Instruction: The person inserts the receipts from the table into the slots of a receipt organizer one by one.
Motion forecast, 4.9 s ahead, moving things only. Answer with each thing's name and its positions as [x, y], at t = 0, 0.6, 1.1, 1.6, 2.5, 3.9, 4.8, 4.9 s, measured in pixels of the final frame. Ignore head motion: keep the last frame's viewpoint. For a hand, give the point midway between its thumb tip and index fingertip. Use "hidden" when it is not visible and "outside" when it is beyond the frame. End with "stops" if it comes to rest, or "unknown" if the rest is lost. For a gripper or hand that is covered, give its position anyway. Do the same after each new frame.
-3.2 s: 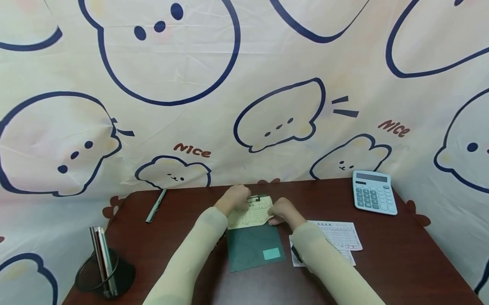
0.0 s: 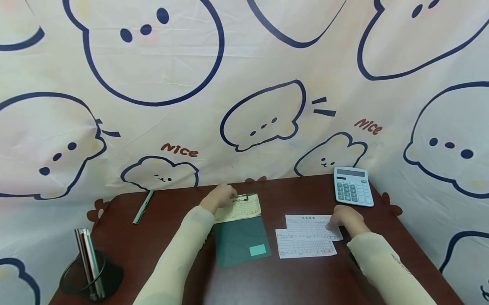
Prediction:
white paper receipt: [313, 225] [315, 220] [304, 202] [253, 210] [241, 214] [239, 213] [236, 210] [236, 210]
right hand: [327, 224] [331, 217] [316, 185] [270, 203] [258, 209] [253, 212] stops

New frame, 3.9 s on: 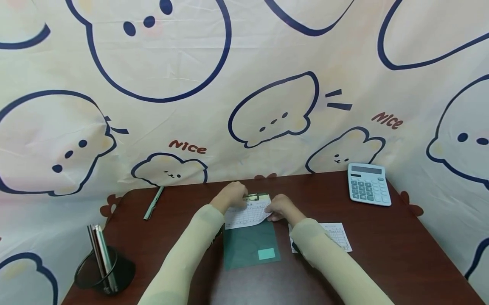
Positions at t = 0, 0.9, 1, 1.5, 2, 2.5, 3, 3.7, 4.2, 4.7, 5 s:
white paper receipt: [248, 213] [242, 211] [241, 210] [242, 208] [242, 211] [218, 227] stops
white paper receipt: [332, 235] [332, 235] [332, 235] [332, 235] [332, 235] [332, 235] [314, 248] [313, 238] [291, 206] [252, 215] [247, 217]
right hand: [263, 210] [262, 208] [262, 208] [261, 206] [263, 205] [309, 202] [333, 231] [334, 228] [308, 180] [275, 201] [269, 204]

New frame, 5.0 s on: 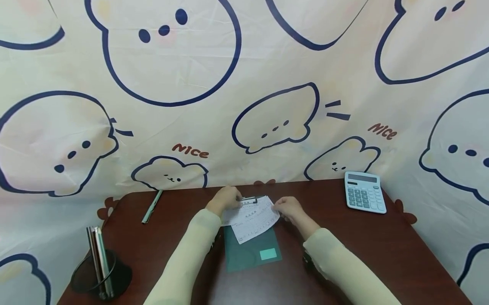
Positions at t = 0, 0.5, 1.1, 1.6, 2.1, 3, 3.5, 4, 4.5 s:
white paper receipt: [254, 219] [251, 215] [251, 212] stops

